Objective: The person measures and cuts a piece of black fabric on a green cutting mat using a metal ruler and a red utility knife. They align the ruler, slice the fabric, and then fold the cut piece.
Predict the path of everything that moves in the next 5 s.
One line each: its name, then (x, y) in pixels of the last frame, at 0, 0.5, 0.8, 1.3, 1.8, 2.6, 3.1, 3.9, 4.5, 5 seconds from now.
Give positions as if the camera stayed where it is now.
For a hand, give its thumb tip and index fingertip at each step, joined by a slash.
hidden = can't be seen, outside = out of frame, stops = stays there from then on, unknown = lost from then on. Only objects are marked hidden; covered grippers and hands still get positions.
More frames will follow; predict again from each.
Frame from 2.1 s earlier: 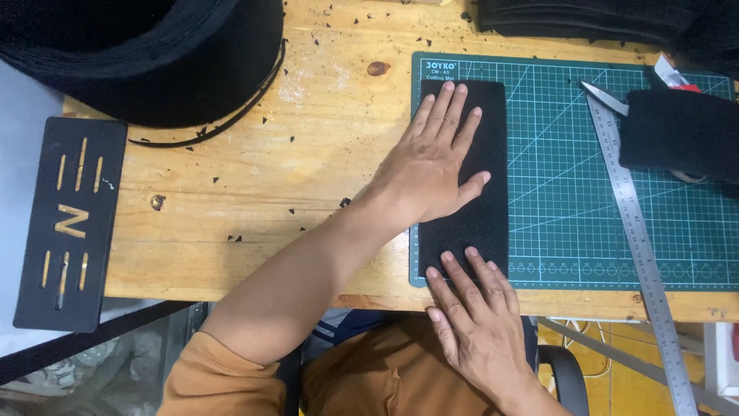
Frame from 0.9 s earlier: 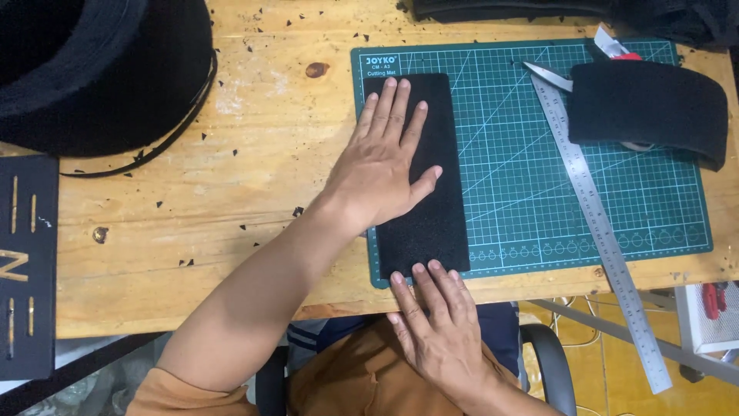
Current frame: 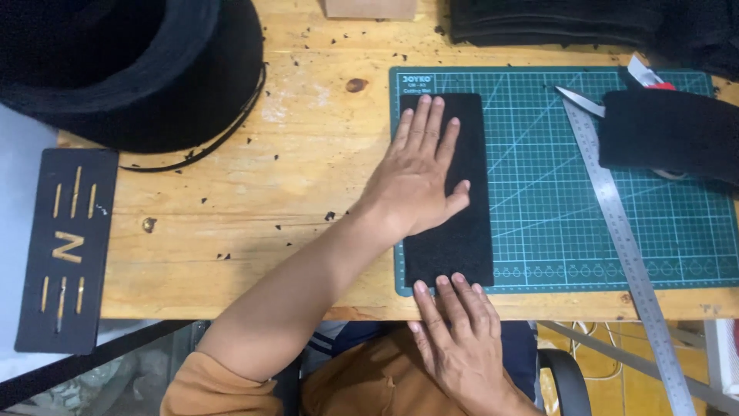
left hand: (472, 180)/(457, 117) (471, 179)/(457, 117) (471, 180)/(457, 117) (457, 183)/(449, 113) (440, 171)/(445, 113) stops

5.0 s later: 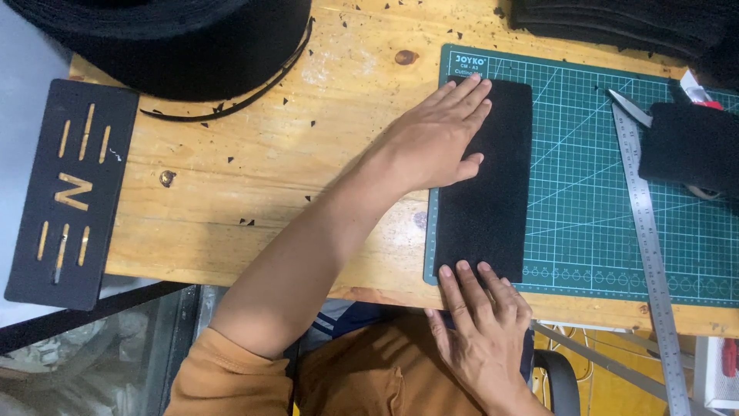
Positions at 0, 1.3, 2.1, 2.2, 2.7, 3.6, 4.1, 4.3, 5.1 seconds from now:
left hand: (482, 158)/(490, 100) (501, 166)/(491, 103) (516, 169)/(515, 106) stops

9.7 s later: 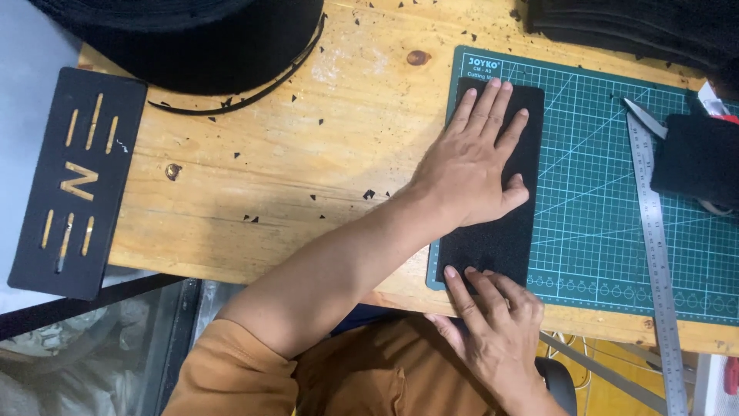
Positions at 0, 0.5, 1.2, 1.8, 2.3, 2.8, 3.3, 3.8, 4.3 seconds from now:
right hand: (428, 310)/(448, 273) (430, 310)/(448, 272) (429, 310)/(448, 273) (429, 309)/(449, 276) (430, 310)/(448, 278) (429, 310)/(449, 279) (431, 315)/(451, 277) (455, 321)/(475, 278) (628, 355)/(690, 324)

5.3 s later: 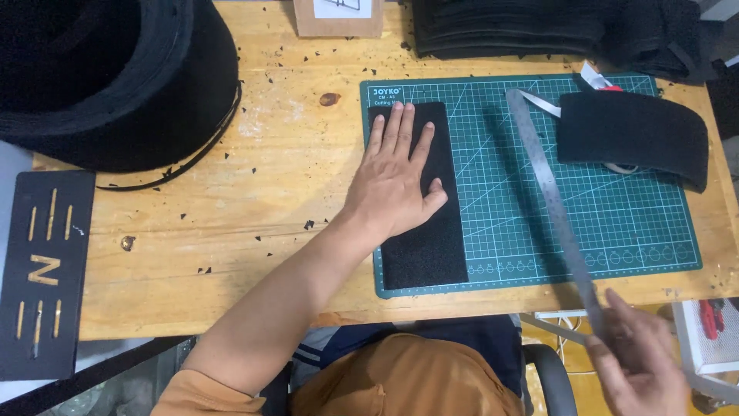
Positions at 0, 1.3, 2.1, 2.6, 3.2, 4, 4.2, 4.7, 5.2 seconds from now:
metal ruler: (562, 226) (457, 224) (447, 231) (451, 227) stops
right hand: (591, 343)/(614, 297) (461, 303)/(463, 256) (447, 318)/(456, 281) (467, 328)/(464, 303) (467, 332)/(463, 307) (465, 331)/(464, 307) (467, 330)/(463, 307) (477, 334)/(467, 311) (465, 347)/(455, 328)

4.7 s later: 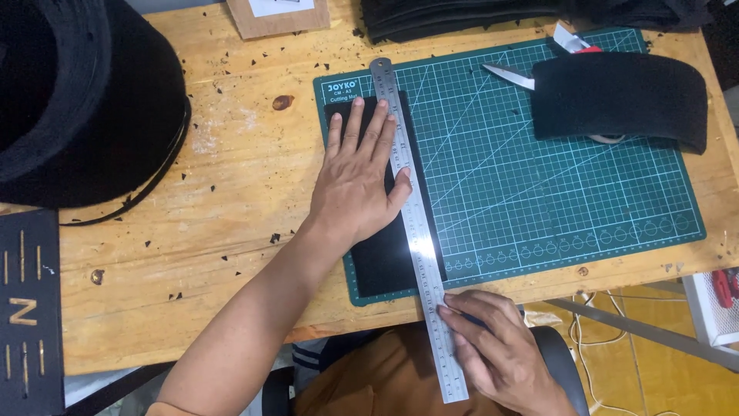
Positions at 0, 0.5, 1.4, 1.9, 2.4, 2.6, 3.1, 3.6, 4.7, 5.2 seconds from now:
right hand: (456, 334)/(444, 311) (448, 347)/(433, 330) (443, 344)/(434, 327) (438, 345)/(432, 324) (460, 342)/(436, 322) (453, 338)/(436, 315) (424, 336)/(427, 304) (428, 322)/(422, 295) (420, 303)/(409, 267) (420, 303)/(408, 269)

